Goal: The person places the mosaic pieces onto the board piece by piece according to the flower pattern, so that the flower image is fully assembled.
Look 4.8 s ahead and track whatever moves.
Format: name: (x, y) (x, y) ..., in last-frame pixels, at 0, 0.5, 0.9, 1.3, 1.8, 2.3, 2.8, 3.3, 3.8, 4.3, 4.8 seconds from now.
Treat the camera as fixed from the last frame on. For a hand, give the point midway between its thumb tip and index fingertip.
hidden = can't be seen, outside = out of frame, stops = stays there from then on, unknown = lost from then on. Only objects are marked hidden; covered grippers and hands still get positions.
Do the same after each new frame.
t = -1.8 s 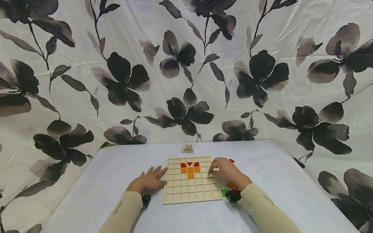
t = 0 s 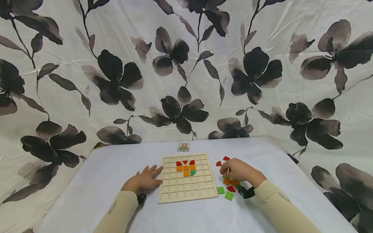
teal quarter-circle tile: hidden (240, 189) (238, 186) (220, 174) (191, 171) (180, 172) stops
right hand: (217, 174) (234, 185) (231, 185) (214, 175) (186, 171) (175, 173) (172, 174) (175, 174) (184, 169) (219, 164) (222, 168)

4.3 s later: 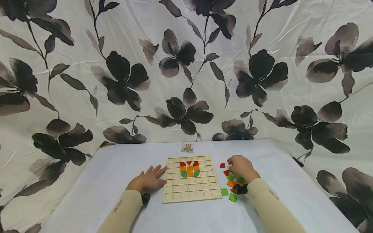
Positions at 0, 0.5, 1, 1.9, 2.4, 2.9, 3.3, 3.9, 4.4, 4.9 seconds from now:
green square tile: (232, 169) (232, 169) (218, 166) (191, 181) stops
red quarter-circle tile: (226, 173) (226, 173) (226, 173) (226, 173) (226, 173) (226, 173) (226, 173) (221, 170) (199, 177) (197, 179)
right hand: (223, 166) (226, 170) (211, 167) (185, 182) (186, 178) (211, 169) (220, 171) (214, 169) (192, 174) (190, 178)

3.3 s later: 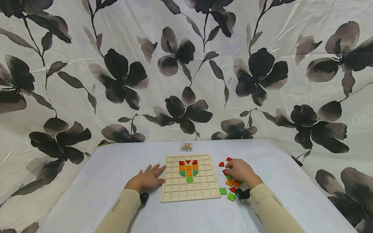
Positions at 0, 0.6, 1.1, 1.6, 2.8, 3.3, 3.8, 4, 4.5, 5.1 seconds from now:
red quarter-circle tile: (225, 172) (220, 169) (197, 177) stops
red quarter-circle tile: (221, 164) (221, 164) (221, 164) (221, 164) (221, 165) (221, 164) (194, 172) (186, 176) (182, 180) (182, 180)
right hand: (219, 170) (213, 169) (191, 174) (189, 177) (215, 164) (215, 164) (188, 169) (180, 173) (177, 179) (191, 171)

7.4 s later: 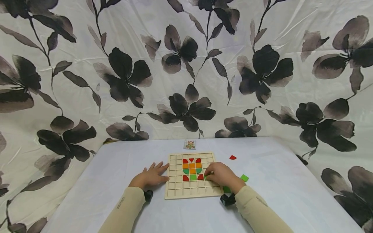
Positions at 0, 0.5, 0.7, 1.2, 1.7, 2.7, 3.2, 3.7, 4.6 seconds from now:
green square tile: (245, 178) (245, 178) (245, 178) (245, 179) (227, 172) (180, 178) stops
right hand: (200, 176) (220, 172) (231, 173) (239, 178) (220, 172) (173, 179) (175, 177) (201, 167) (220, 189)

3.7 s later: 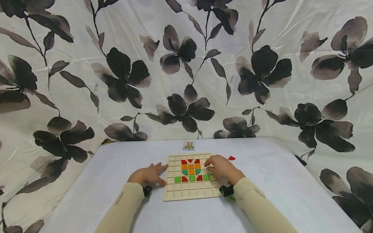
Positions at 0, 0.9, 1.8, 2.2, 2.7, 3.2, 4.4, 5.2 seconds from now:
green square tile: (226, 190) (226, 189) (194, 185) stops
orange square tile: (232, 181) (232, 181) (232, 181) (232, 181) (232, 181) (232, 181) (230, 179) (200, 184)
right hand: (200, 168) (219, 190) (187, 185) (186, 185) (209, 175) (229, 186) (221, 181) (193, 184)

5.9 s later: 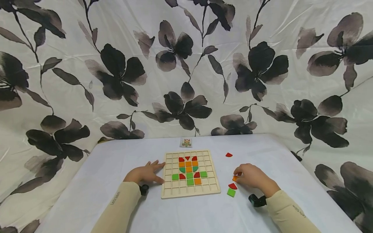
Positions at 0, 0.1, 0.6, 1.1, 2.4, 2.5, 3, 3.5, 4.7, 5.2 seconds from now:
orange square tile: (236, 179) (236, 178) (227, 174) (190, 179) (182, 183) stops
red quarter-circle tile: (228, 155) (228, 155) (228, 155) (228, 155) (228, 155) (228, 155) (227, 154) (225, 154) (205, 180) (204, 181)
right hand: (229, 178) (230, 180) (219, 176) (184, 179) (199, 161) (204, 157) (222, 154) (219, 156) (200, 177) (200, 176)

